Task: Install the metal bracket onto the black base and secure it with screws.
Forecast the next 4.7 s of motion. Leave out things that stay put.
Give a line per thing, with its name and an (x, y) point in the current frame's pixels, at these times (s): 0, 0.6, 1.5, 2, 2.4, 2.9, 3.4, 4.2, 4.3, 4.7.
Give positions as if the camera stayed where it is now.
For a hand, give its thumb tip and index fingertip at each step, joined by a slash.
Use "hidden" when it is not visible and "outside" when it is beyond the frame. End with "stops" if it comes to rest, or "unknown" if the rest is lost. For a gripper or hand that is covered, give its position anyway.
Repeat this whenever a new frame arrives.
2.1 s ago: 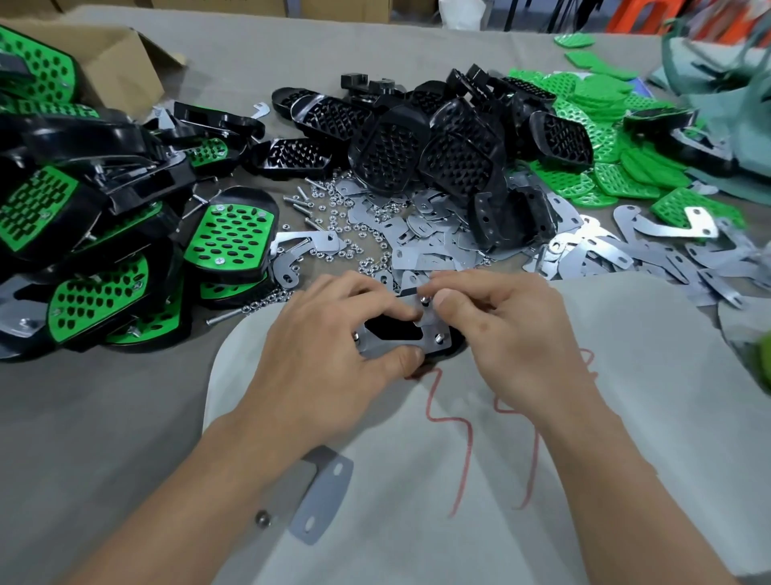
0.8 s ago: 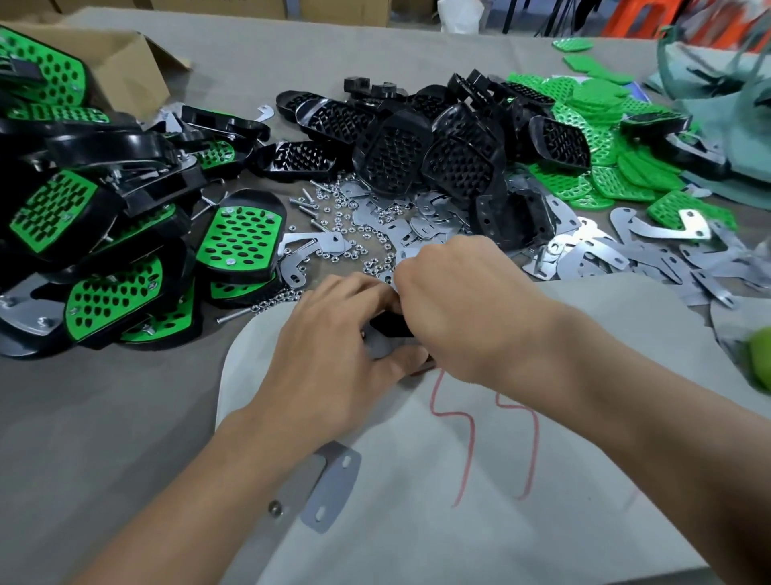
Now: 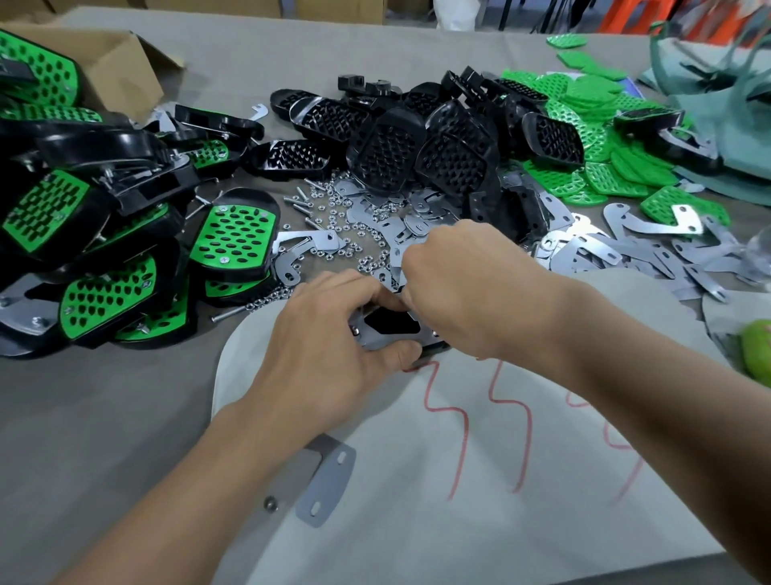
left hand: (420, 349)/(401, 317) (423, 348)/(392, 337) (423, 348)/(390, 335) (429, 347)/(391, 334) (426, 348)/(392, 336) (427, 347)/(393, 333) (422, 348)/(398, 327) (426, 352)/(374, 307) (423, 354)/(375, 309) (422, 354)/(374, 315)
right hand: (424, 285)/(433, 286) (424, 285)/(438, 287) (436, 301)/(431, 300) (432, 291)/(426, 290) (425, 300)/(435, 285) (416, 320)/(411, 310) (453, 264)/(449, 282) (419, 307)/(402, 288) (419, 306)/(400, 290) (415, 251)/(436, 254)

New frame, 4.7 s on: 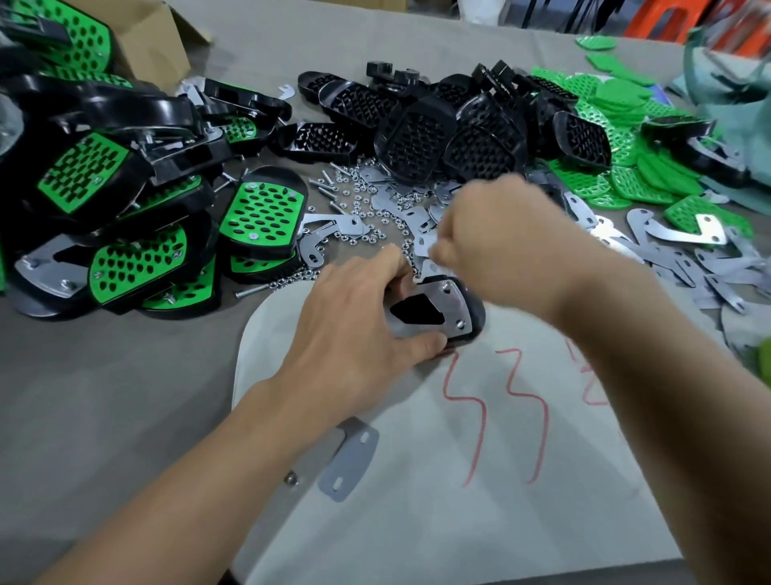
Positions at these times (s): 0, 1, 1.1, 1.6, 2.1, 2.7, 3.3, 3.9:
left hand: (443, 344)/(400, 301) (446, 339)/(421, 285) (451, 339)/(421, 284) (457, 338)/(423, 279) (453, 338)/(419, 282) (454, 339)/(414, 290) (453, 340)/(413, 289) (456, 344)/(418, 294)
right hand: (443, 240)/(465, 245) (462, 302)/(458, 301) (469, 324)/(464, 324) (470, 316)/(465, 326) (458, 318)/(479, 327) (450, 313)/(469, 326) (479, 312)/(465, 330) (480, 301)/(487, 337)

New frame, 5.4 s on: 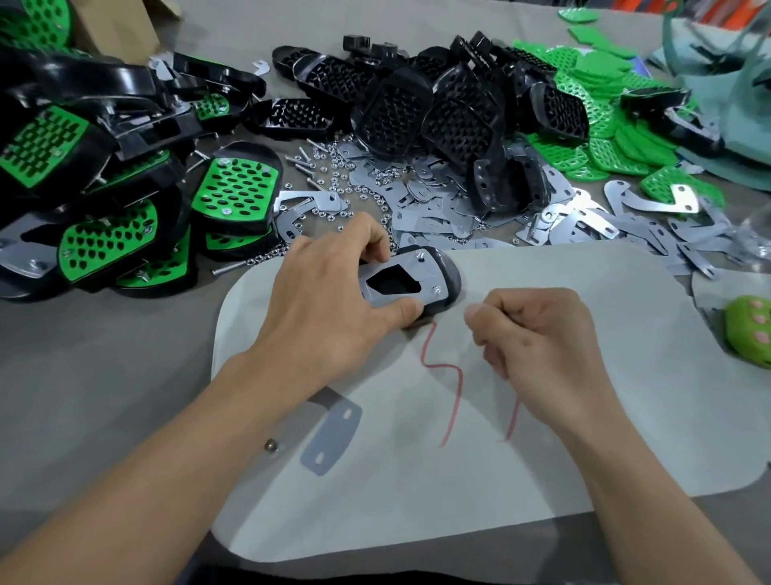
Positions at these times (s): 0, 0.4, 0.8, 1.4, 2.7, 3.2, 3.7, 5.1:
right hand: (469, 308)/(484, 340) (445, 285)/(429, 287) (440, 294)/(434, 293) (435, 287)/(441, 289) (457, 286)/(454, 298) (465, 299)/(447, 297) (451, 291)/(452, 305) (455, 295)/(460, 309)

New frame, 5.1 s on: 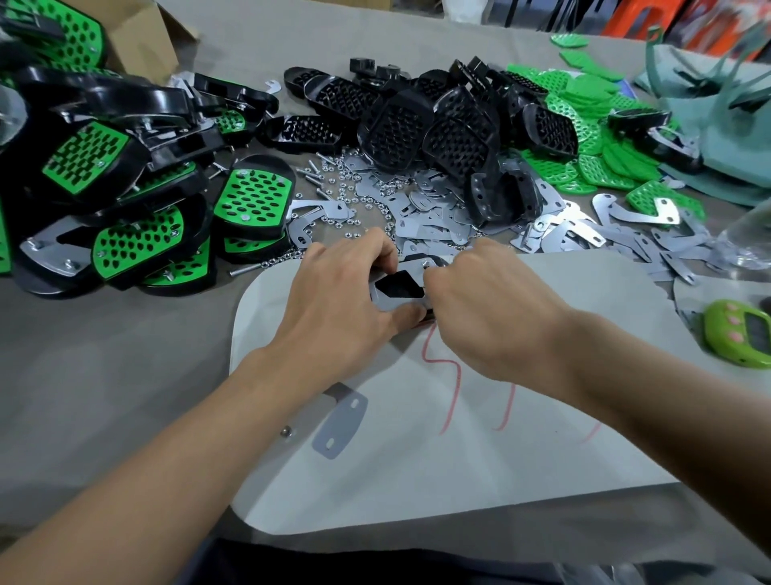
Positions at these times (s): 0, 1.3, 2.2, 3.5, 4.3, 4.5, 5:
black base with metal bracket and green insert: (402, 287) (409, 292) (374, 299) (387, 295) (387, 297) (389, 295) (335, 287)
left hand: (430, 305)/(390, 271) (391, 328)/(382, 267) (389, 326)/(383, 277) (396, 328)/(389, 266) (397, 329)/(388, 270) (400, 331)/(393, 269) (364, 314)/(379, 276)
right hand: (454, 295)/(459, 307) (373, 220)/(374, 223) (371, 281)/(373, 303) (417, 295)/(376, 299) (407, 304)/(365, 296) (397, 293)/(367, 294) (369, 294)/(371, 327)

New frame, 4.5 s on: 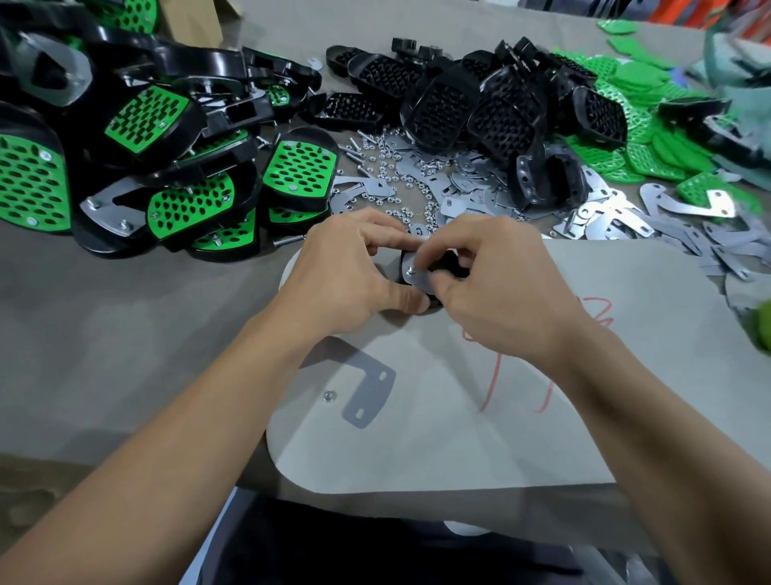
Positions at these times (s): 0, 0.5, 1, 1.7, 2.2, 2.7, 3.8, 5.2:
black base with metal bracket and green insert: (431, 270) (380, 257) (374, 256) (379, 261) (375, 257) (377, 256) (374, 256) (445, 239)
left hand: (440, 307)/(438, 244) (403, 289)/(425, 248) (399, 292)/(424, 256) (417, 302)/(425, 266) (413, 295)/(428, 265) (424, 298)/(445, 251) (412, 298)/(423, 260) (415, 265)/(425, 236)
right hand: (439, 269)/(410, 268) (415, 265)/(418, 297) (405, 256)/(411, 279) (407, 254)/(419, 270) (399, 252)/(414, 267) (404, 255)/(415, 268) (402, 256)/(404, 276) (457, 260)/(453, 241)

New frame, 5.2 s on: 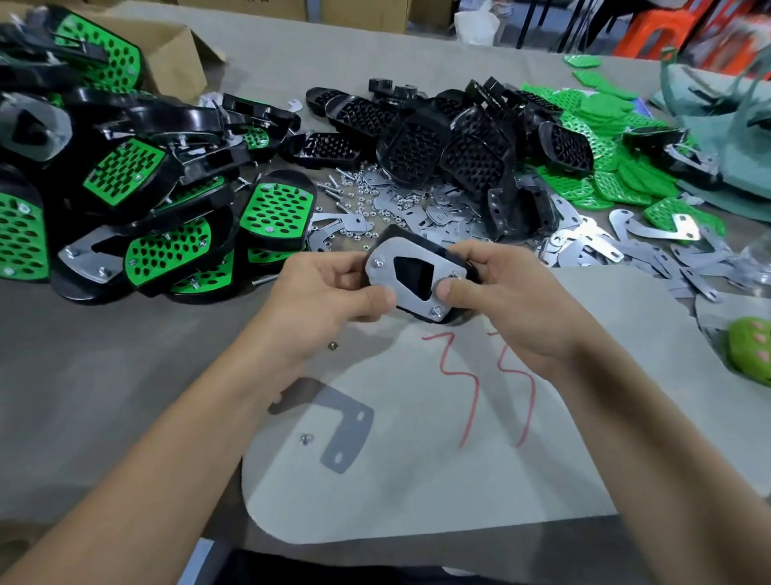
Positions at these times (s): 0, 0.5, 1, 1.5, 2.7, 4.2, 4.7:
black base with metal bracket and green insert: (419, 275) (413, 282) (411, 275) (408, 276) (427, 272) (418, 254) (377, 198)
left hand: (392, 301)/(400, 273) (377, 283)/(394, 259) (390, 294)/(393, 276) (388, 293)/(387, 274) (401, 314)/(402, 270) (385, 285)/(398, 244) (378, 244)/(375, 204)
right hand: (432, 294)/(428, 275) (432, 292)/(412, 268) (450, 267)/(466, 252) (446, 310)/(439, 302) (390, 294)/(387, 280) (417, 280)/(416, 245) (358, 230)/(358, 191)

